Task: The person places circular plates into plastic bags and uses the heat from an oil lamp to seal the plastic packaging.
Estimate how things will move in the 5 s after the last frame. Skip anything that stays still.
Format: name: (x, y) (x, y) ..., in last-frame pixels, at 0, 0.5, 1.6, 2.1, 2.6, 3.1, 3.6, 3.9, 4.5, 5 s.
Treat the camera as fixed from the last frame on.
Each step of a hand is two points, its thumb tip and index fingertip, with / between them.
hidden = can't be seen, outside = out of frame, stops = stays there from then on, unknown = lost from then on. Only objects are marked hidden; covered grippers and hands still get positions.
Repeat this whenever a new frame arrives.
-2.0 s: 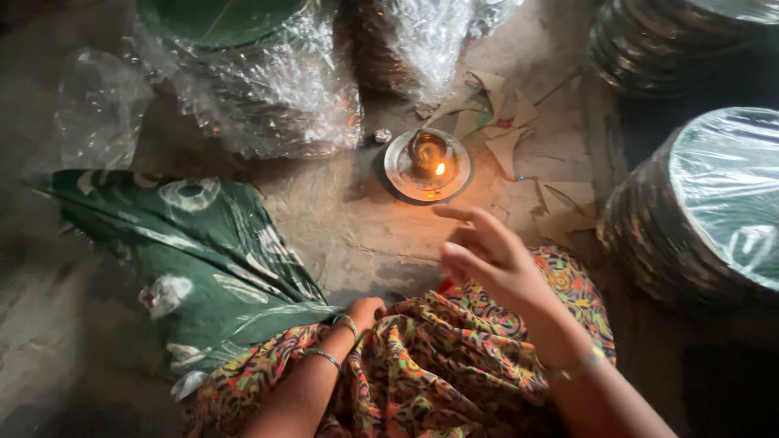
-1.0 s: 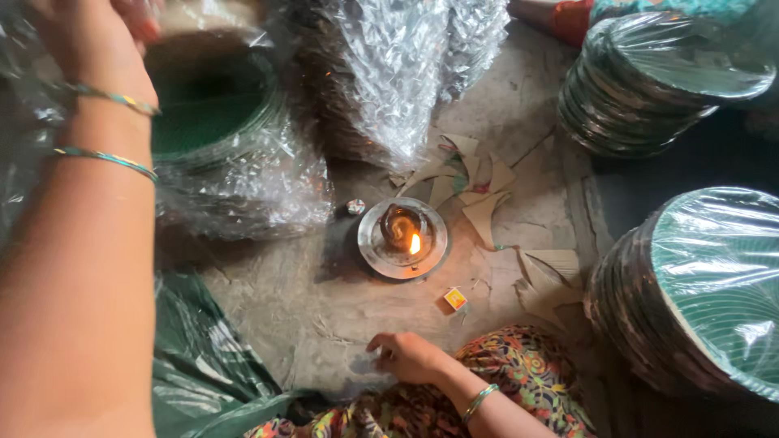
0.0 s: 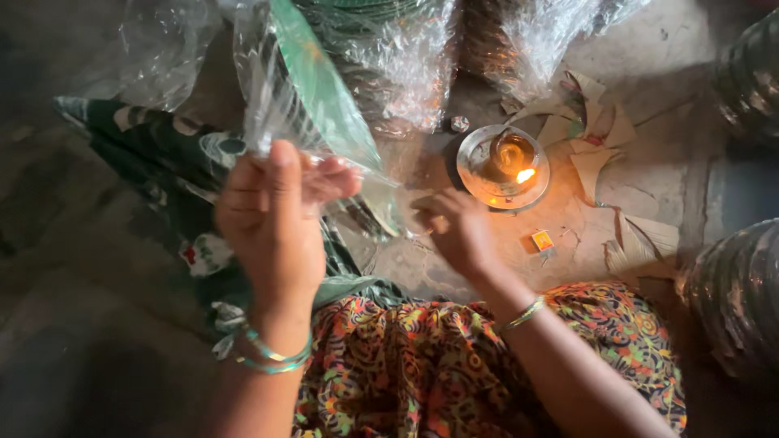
bagged stack of green paper plates: (326, 116) (379, 202) (388, 183) (500, 288) (423, 216) (433, 238) (431, 232) (443, 247) (423, 228) (417, 240)
left hand: (279, 151)/(303, 162) (238, 111)/(244, 129) (341, 228)/(339, 240) (332, 157)/(334, 164) (358, 146)/(355, 142) (408, 156)/(402, 155) (389, 157)/(387, 153) (378, 154)/(382, 164) (369, 229)/(355, 219) (369, 230)/(355, 222)
right hand: (421, 227)/(415, 206) (530, 115)/(525, 106) (464, 211)/(459, 219) (511, 159)/(513, 177) (488, 172)/(499, 166) (500, 198)/(511, 198) (476, 206)/(465, 195) (398, 194)/(394, 179) (509, 185)/(506, 190) (497, 194)/(496, 201)

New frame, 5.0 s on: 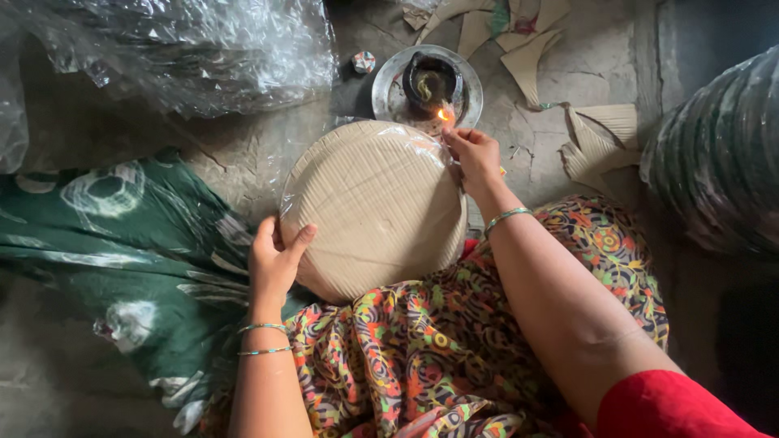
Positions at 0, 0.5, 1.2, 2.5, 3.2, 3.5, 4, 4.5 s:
bagged stack of green paper plates: (372, 211) (330, 239) (331, 173) (369, 202) (361, 222) (389, 256) (394, 206) (351, 218)
left hand: (312, 226)/(296, 218) (267, 253)/(218, 214) (301, 264)/(298, 257) (271, 155)/(265, 164) (248, 153)/(247, 155) (366, 174)/(359, 171) (323, 235)/(306, 230) (285, 224)/(251, 194)
right hand: (445, 129)/(447, 136) (420, 212)/(423, 194) (443, 197)/(442, 203) (435, 135)/(431, 127) (421, 178)/(406, 164) (391, 185)/(386, 173) (459, 127)/(457, 130) (443, 177)/(440, 168)

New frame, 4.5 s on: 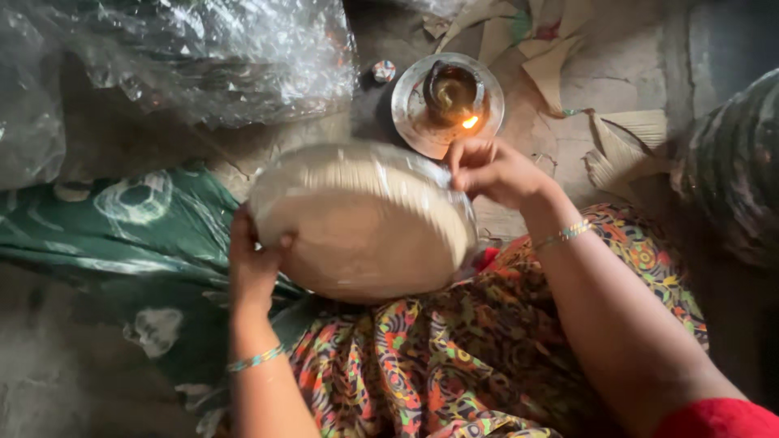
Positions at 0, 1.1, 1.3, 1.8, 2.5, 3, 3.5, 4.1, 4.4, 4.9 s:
bagged stack of green paper plates: (363, 221) outside outside hidden hidden hidden hidden hidden hidden hidden
bagged stack of green paper plates: hidden hidden outside outside (302, 279) (299, 181) (342, 177) (340, 217) (479, 308) (369, 241)
left hand: (298, 229)/(264, 199) (552, 198)/(576, 140) (316, 71)/outside outside (148, 212)/(111, 208) (181, 280)/(200, 258) (310, 225)/(269, 234) (282, 307)/(280, 298) (185, 253)/(182, 242) (260, 190)/(255, 180)
right hand: (454, 181)/(451, 172) outside (705, 146)/(711, 138) (458, 181)/(450, 167) (439, 137)/(431, 122) (462, 173)/(469, 168) (416, 201)/(440, 178) (489, 200)/(478, 189) (447, 154)/(448, 158) (438, 160)/(438, 154)

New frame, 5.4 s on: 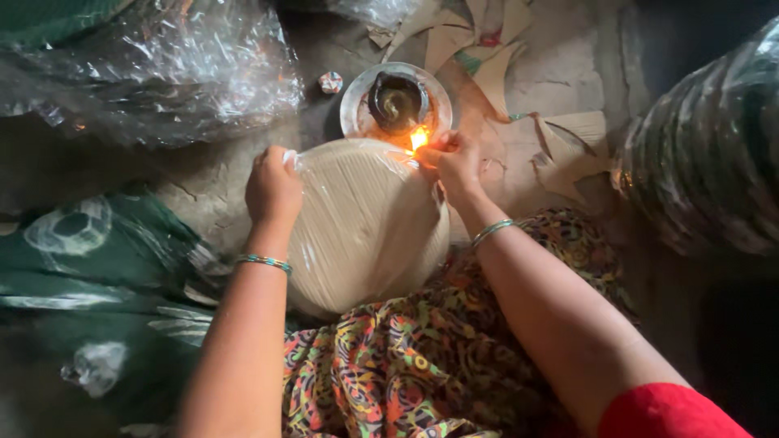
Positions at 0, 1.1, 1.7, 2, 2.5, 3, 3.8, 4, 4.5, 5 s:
bagged stack of green paper plates: (365, 227) (346, 282) (356, 227) (355, 233) (308, 264) (292, 198) (370, 282) (246, 107) (334, 218) (367, 230)
left hand: (293, 155)/(286, 155) (185, 218)/(211, 224) (299, 266)/(280, 254) (289, 262)/(273, 252) (244, 303)/(194, 269) (253, 279)/(217, 258) (120, 284)/(111, 282) (164, 236)/(174, 238) (216, 201)/(214, 203) (275, 191)/(268, 195)
right hand: (423, 150)/(437, 142) (245, 259)/(232, 237) (428, 146)/(424, 149) (421, 153)/(419, 156) (400, 216)/(398, 198) (390, 212)/(391, 196) (445, 158)/(430, 147) (393, 163)/(384, 166) (392, 151)/(395, 148) (424, 148)/(444, 137)

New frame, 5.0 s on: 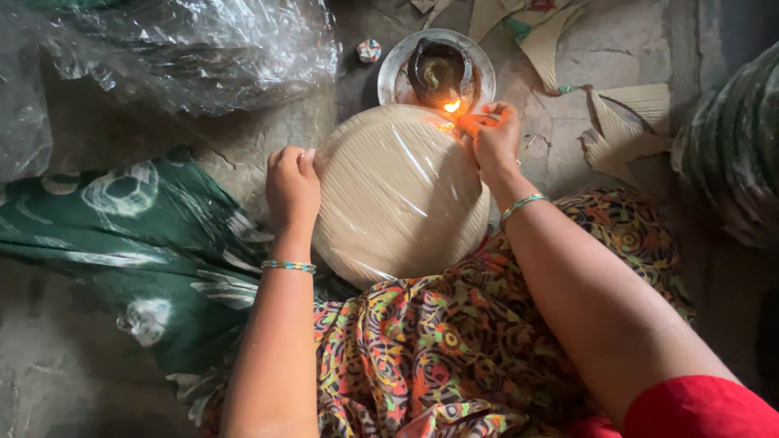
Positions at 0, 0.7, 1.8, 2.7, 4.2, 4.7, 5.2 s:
bagged stack of green paper plates: (397, 197) (379, 240) (340, 202) outside outside hidden hidden
left hand: (309, 151)/(302, 156) (349, 162)/(338, 164) (242, 201)/(234, 184) outside/(765, 21) (462, 125)/(450, 75) (254, 57)/outside outside
right hand: (460, 117)/(482, 106) (394, 175)/(383, 163) (436, 153)/(434, 146) outside outside outside (340, 149)/(322, 126)

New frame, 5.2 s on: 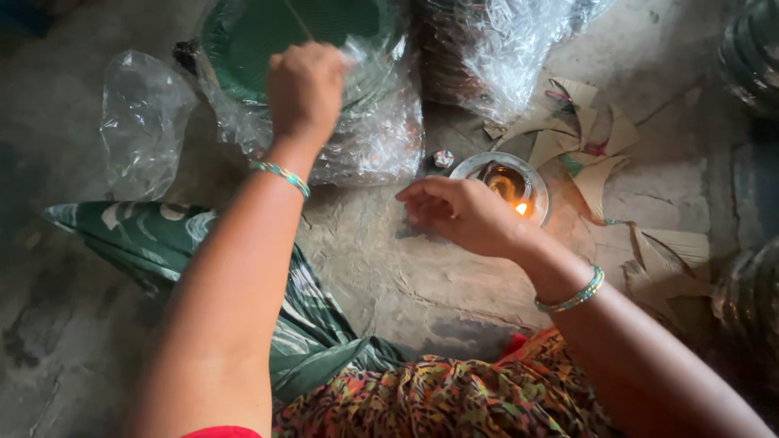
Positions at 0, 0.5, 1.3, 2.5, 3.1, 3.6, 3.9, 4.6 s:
bagged stack of green paper plates: (298, 43) (296, 42) (372, 226) (474, 382) (412, 264) (450, 264) (436, 254) (462, 289)
left hand: (339, 65)/(336, 69) outside (302, 314)/(300, 309) (282, 252)/(277, 243) (340, 207)/(340, 202) (398, 195)/(395, 191) (361, 190)/(363, 184) (287, 239)/(309, 234)
right hand: (418, 220)/(407, 199) (468, 183)/(466, 139) (496, 274)/(492, 266) (482, 220)/(485, 230) (465, 211)/(481, 208) (505, 216)/(519, 214) (482, 241)/(485, 224) (364, 266)/(362, 253)

